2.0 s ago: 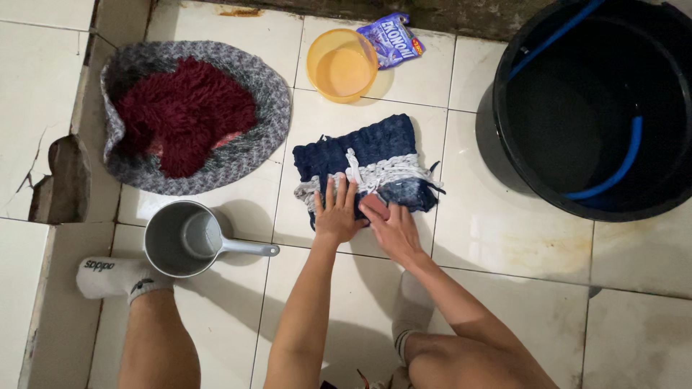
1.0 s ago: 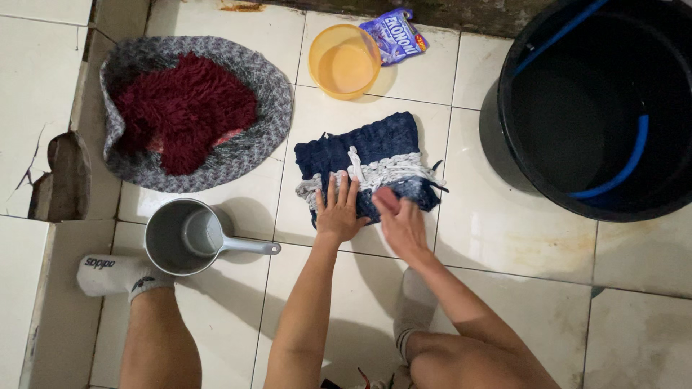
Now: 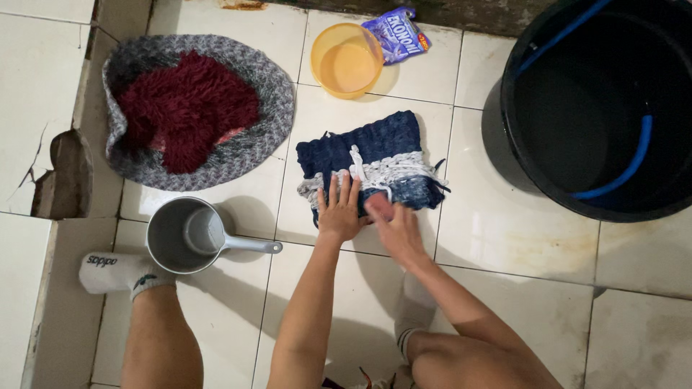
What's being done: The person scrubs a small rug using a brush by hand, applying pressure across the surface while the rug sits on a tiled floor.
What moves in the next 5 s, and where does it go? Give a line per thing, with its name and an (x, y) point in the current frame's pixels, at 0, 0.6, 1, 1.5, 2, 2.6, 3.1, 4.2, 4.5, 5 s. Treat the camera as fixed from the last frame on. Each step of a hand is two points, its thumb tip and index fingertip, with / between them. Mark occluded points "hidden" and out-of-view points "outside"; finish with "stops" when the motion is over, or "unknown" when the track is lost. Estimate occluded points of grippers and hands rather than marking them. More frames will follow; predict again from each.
pink scrub brush: (378, 206) (407, 190) (409, 186) (407, 145) (386, 125) (357, 129) (378, 138) (405, 124) (392, 130) (402, 122)
left hand: (373, 220)/(355, 177) (371, 220)/(354, 176) (370, 220)/(354, 176) (368, 222)/(350, 162) (367, 179)/(343, 152) (365, 179)/(341, 144) stops
right hand: (380, 223)/(366, 205) (399, 206)/(394, 184) (402, 202)/(398, 179) (399, 162)/(397, 137) (379, 142)/(375, 118) (355, 148)/(346, 127) (376, 160)/(367, 138) (396, 141)/(395, 117) (387, 142)/(386, 125) (391, 139)/(387, 120)

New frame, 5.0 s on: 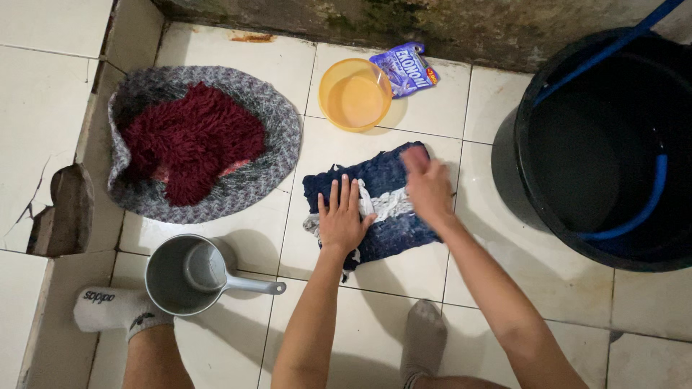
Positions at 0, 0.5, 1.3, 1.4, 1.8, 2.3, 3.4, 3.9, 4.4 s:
pink scrub brush: (415, 161) (416, 156) (372, 165) (369, 166) (385, 165) (380, 182) (393, 174) (386, 163) (395, 159)
right hand: (404, 178)/(400, 158) (408, 170)/(404, 147) (372, 182)/(362, 162) (372, 184)/(361, 165) (383, 185)/(375, 163) (383, 202)/(373, 179) (390, 191)/(384, 171) (382, 180)/(375, 159) (393, 176)/(383, 154)

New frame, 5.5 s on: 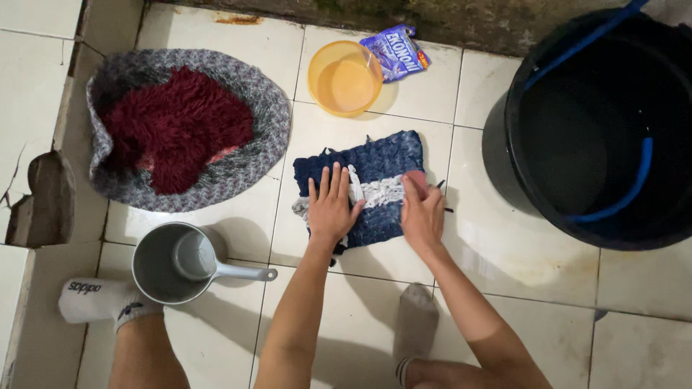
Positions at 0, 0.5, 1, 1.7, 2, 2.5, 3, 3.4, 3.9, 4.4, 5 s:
pink scrub brush: (415, 185) (416, 204) (426, 210) (399, 223) (421, 216) (370, 212) (309, 217) (320, 224) (318, 229) (321, 230) (364, 244)
left hand: (362, 202)/(343, 169) (364, 231)/(351, 201) (362, 230)/(348, 203) (355, 233)/(350, 203) (349, 227)/(348, 195) (366, 232)/(362, 204) (322, 235)/(307, 211) (328, 239)/(321, 214) (327, 240)/(319, 220) (330, 242)/(319, 220) (364, 260)/(367, 238)
right hand: (404, 202)/(404, 179) (405, 219)/(406, 197) (413, 226)/(418, 202) (392, 244)/(386, 222) (411, 230)/(419, 205) (384, 220)/(385, 195) (371, 230)/(373, 207) (372, 225)/(370, 196) (375, 223)/(371, 197) (376, 223)/(371, 197) (382, 223)/(374, 197)

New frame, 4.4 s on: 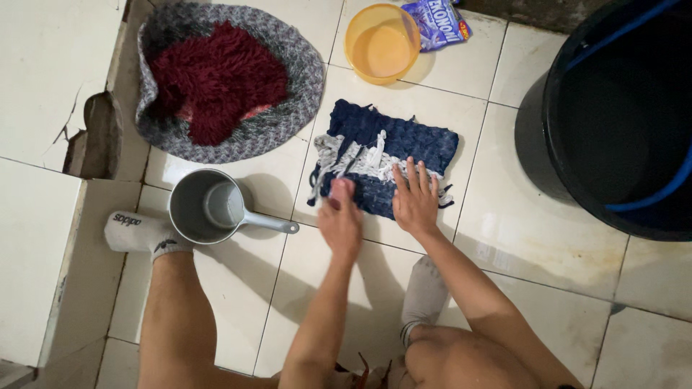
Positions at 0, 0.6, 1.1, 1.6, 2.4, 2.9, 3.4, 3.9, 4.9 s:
pink scrub brush: (342, 192) (383, 211) (381, 206) (382, 195) (348, 168) (372, 160) (377, 158) (334, 150) (348, 136)
left hand: (350, 205)/(341, 182) (381, 227)/(387, 206) (376, 220)/(383, 197) (377, 205)/(385, 187) (360, 181)/(353, 157) (375, 177)/(372, 151) (379, 172)/(378, 150) (345, 167)/(335, 140) (360, 153)/(357, 128)
right hand: (397, 193)/(395, 165) (403, 193)/(398, 166) (401, 192)/(399, 167) (399, 193)/(399, 166) (398, 194)/(397, 166) (397, 193)/(398, 168) (398, 193)/(399, 167) (392, 163)/(397, 139) (409, 171)/(414, 145)

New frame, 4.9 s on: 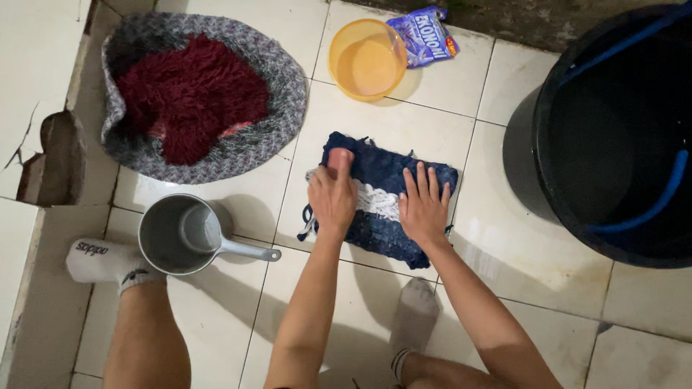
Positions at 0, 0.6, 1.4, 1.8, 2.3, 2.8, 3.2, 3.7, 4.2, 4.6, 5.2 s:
pink scrub brush: (339, 162) (376, 164) (335, 141) (365, 150) (354, 151) (346, 163) (369, 172) (371, 172) (367, 182) (376, 188) (369, 189)
left hand: (352, 179)/(349, 154) (384, 181)/(382, 155) (351, 154)/(341, 130) (370, 166)/(369, 141) (360, 166)/(358, 140) (353, 181)/(350, 154) (367, 189)/(368, 163) (376, 190)/(376, 164) (368, 199)/(370, 177) (378, 205)/(378, 182) (371, 207)/(371, 184)

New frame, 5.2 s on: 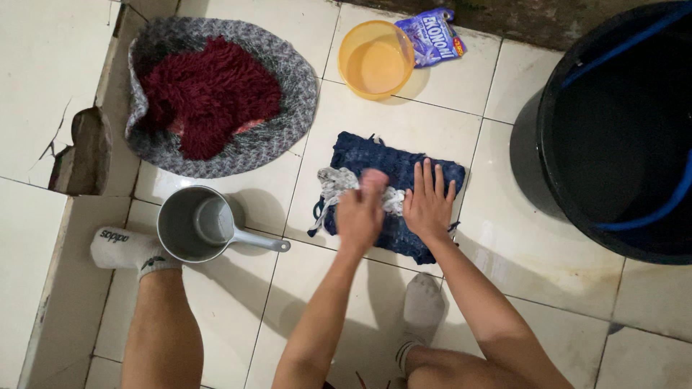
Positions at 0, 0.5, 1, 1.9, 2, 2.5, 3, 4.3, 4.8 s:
pink scrub brush: (373, 183) (344, 178) (338, 173) (337, 166) (334, 163) (348, 152) (361, 140) (361, 145) (357, 144)
left hand: (375, 200)/(375, 177) (352, 197)/(344, 175) (348, 189)/(338, 166) (347, 182)/(338, 159) (349, 176)/(337, 155) (359, 170)/(352, 146) (372, 152)/(366, 132) (366, 160)/(363, 137) (362, 160)/(363, 137)

